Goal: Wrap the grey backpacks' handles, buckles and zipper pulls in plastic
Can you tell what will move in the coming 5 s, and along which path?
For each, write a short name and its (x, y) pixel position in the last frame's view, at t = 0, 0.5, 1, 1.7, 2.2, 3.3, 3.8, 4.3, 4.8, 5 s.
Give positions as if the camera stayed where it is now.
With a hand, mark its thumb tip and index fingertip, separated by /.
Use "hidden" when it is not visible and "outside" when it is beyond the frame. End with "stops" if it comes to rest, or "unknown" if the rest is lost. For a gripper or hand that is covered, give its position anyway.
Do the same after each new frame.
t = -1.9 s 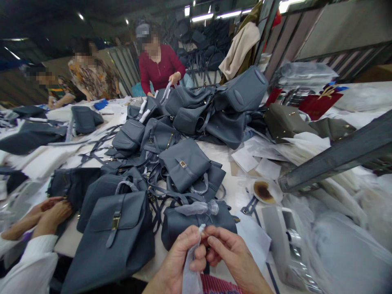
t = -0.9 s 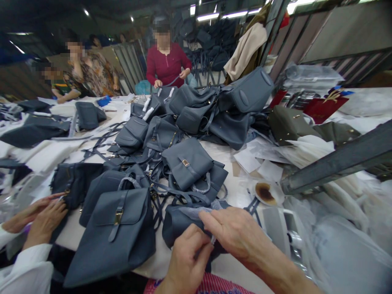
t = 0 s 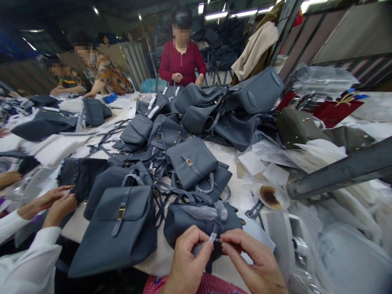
grey strap in plastic sleeve: (212, 238) (208, 239) (196, 267) (208, 243) (196, 269) hidden (200, 271) (195, 276) (198, 276) (201, 274)
left hand: (210, 242)/(210, 255) (213, 241)/(205, 253) (211, 245)/(206, 252) (211, 245)/(215, 252) (212, 247)/(209, 245) (206, 248)/(215, 234) (218, 257)/(219, 259) (213, 250)/(218, 251) (219, 249)/(221, 258) (221, 248)/(225, 251)
right hand: (224, 245)/(220, 244) (235, 239)/(227, 232) (216, 240)/(212, 231) (223, 246)/(214, 250) (226, 250)/(223, 243) (211, 242)/(212, 241) (214, 243)/(220, 237) (222, 245)/(215, 251) (218, 246)/(219, 252) (220, 244)/(222, 240)

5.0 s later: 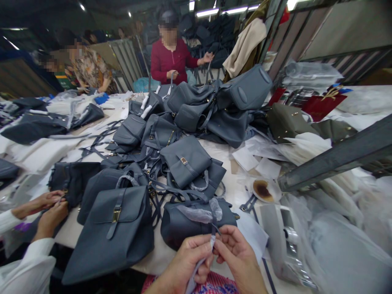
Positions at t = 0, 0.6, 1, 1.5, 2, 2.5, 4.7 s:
grey backpack: (197, 222) (197, 222) (197, 222) (197, 222) (197, 222) (197, 222) (111, 231)
grey strap in plastic sleeve: (196, 270) (211, 242) (209, 239) (207, 243) (210, 241) (213, 255) (3, 169)
left hand: (214, 243)/(218, 246) (214, 245)/(213, 231) (208, 244)/(215, 241) (206, 245)/(213, 245) (204, 248)/(213, 248) (206, 253)/(213, 242) outside/(149, 73)
right hand: (214, 239)/(216, 236) (215, 243)/(215, 248) (215, 244)/(215, 230) (214, 242)/(217, 235) (210, 242)/(217, 245) (214, 241)/(214, 252) unknown

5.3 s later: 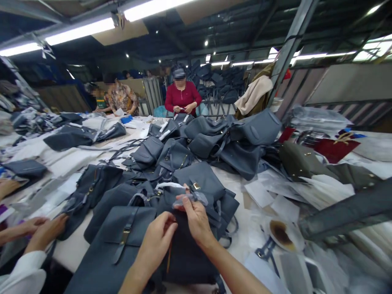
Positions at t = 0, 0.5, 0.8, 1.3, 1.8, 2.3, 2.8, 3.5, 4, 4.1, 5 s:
grey backpack: (187, 241) (186, 226) stops
small clear plastic wrap: hidden hidden hidden (251, 226) (245, 228) (243, 225) (223, 238) (162, 228) (164, 234) (165, 233) (160, 237)
left hand: (173, 224)/(173, 226) (170, 216)/(169, 219) (173, 205)/(169, 215) (178, 207)/(169, 218) (175, 212)/(168, 227) (173, 217)/(168, 230) (170, 223)/(167, 228) (165, 230)/(161, 228) (162, 233)/(162, 236) (162, 233)/(163, 236) (162, 232)/(159, 238)
right hand: (183, 195)/(175, 199) (180, 207)/(180, 190) (210, 219)/(204, 225) (251, 237)/(251, 240) (246, 238)/(239, 230) (238, 224)/(243, 229) (219, 230)/(223, 233) (162, 222)/(162, 232) (162, 229)/(160, 230) (164, 231)/(162, 230) (162, 224)/(163, 237)

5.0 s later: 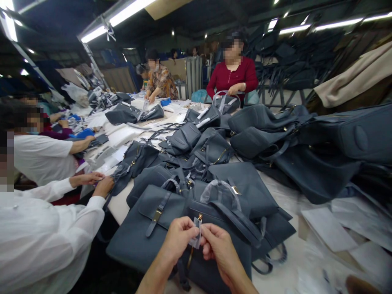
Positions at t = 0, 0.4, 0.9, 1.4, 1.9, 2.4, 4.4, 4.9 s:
small clear plastic wrap: (196, 234) (197, 233) (197, 227) (200, 223) (201, 225) (200, 225) hidden (199, 216)
left hand: (197, 230)/(194, 234) (197, 230)/(192, 237) (199, 223)/(193, 232) (199, 219)/(197, 227) (204, 215)/(198, 219) (206, 214)/(198, 219) unknown
right hand: (200, 223)/(198, 234) (199, 220)/(200, 239) (201, 216)/(201, 235) (200, 211)/(202, 228) (202, 212)/(200, 223) (200, 218)/(198, 220) outside outside

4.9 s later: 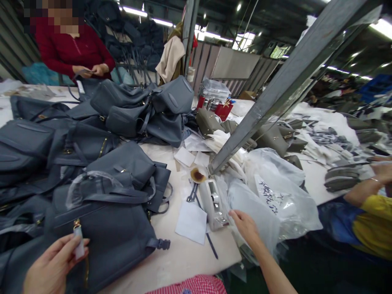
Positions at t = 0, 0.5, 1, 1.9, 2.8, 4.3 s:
small clear plastic wrap: (78, 243) (81, 244) (74, 251) hidden (69, 275) (70, 273)
left hand: (87, 233)/(79, 238) (85, 234)/(78, 239) (79, 246)/(80, 254) (65, 273)/(73, 250) (69, 266)/(74, 267) (59, 261)/(65, 272)

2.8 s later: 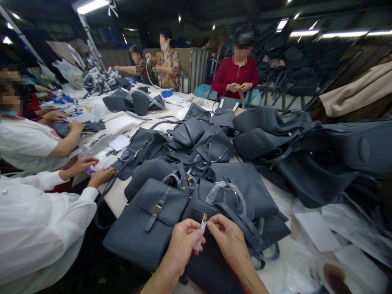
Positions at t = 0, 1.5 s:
small clear plastic wrap: (200, 235) (208, 239)
left hand: (205, 231)/(202, 231) (200, 220)/(198, 229)

